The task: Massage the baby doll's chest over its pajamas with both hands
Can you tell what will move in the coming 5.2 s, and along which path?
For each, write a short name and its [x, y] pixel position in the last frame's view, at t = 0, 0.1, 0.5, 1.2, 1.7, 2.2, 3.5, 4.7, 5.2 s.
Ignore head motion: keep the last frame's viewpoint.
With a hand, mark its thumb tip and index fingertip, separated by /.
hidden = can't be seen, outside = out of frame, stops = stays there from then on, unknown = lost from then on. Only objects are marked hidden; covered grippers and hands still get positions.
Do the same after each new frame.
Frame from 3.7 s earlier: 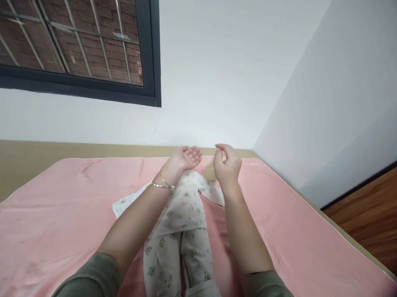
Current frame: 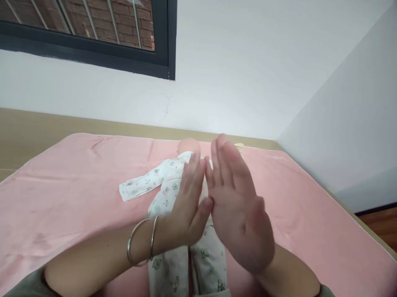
right hand: [219, 188]/[228, 142] [205, 170]/[210, 139] [190, 167]/[180, 158] [189, 174]/[191, 160] [187, 173]/[191, 158] [193, 164]/[199, 155] [192, 169]/[195, 157] [193, 164]/[198, 155] [194, 163]/[197, 154]

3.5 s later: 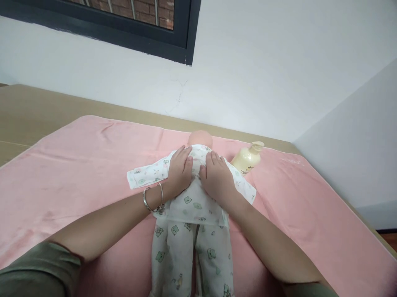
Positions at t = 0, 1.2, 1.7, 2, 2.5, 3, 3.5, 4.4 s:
left hand: [189, 156]/[192, 148] [201, 168]/[198, 164] [201, 167]/[199, 159] [191, 161]/[191, 166] [195, 161]/[195, 164] [195, 158]/[194, 151] [201, 167]/[201, 158] [194, 157]/[192, 163]

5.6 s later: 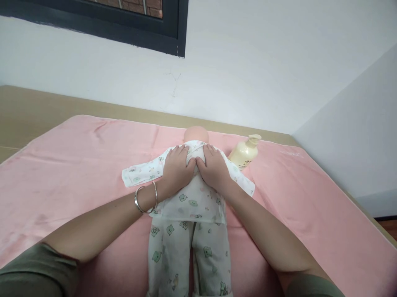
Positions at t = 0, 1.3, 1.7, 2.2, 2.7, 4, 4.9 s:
left hand: [190, 156]/[190, 148] [193, 163]/[196, 162] [195, 162]/[193, 154] [191, 158]/[191, 154] [191, 157]/[191, 148] [188, 151]/[188, 156] [192, 156]/[193, 155]
right hand: [198, 157]/[203, 145] [200, 163]/[200, 159] [201, 153]/[204, 149] [200, 161]/[199, 149] [199, 155]/[203, 144] [197, 160]/[198, 150] [199, 156]/[202, 145]

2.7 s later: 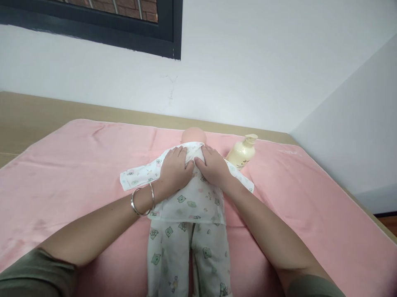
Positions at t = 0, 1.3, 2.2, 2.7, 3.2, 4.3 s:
left hand: [189, 158]/[188, 149] [185, 153]/[185, 157] [189, 157]/[190, 156] [188, 158]/[191, 153] [191, 164]/[194, 166] [187, 157]/[190, 158]
right hand: [196, 156]/[201, 145] [194, 161]/[196, 151] [197, 157]/[200, 146] [197, 156]/[201, 145] [197, 157]/[201, 147] [194, 162]/[195, 151]

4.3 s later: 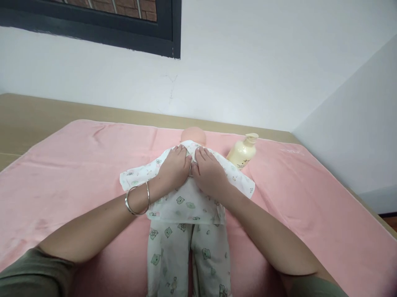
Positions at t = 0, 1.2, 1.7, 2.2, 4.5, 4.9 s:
left hand: [187, 157]/[190, 158] [187, 157]/[190, 156] [186, 157]/[187, 148] [188, 159]/[194, 152] unknown
right hand: [194, 162]/[195, 150] [193, 164]/[197, 149] [203, 151]/[205, 133] [197, 162]/[190, 143] [241, 131]/[237, 136] [241, 132]/[239, 138]

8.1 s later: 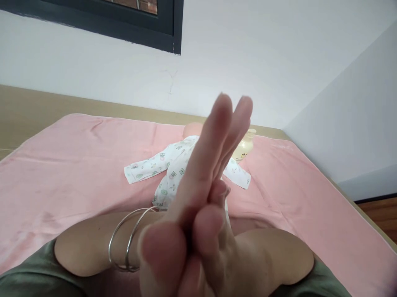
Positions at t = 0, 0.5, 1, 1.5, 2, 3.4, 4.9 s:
baby doll in white printed pajamas: [180, 177] [180, 177] [180, 177] [192, 194] stops

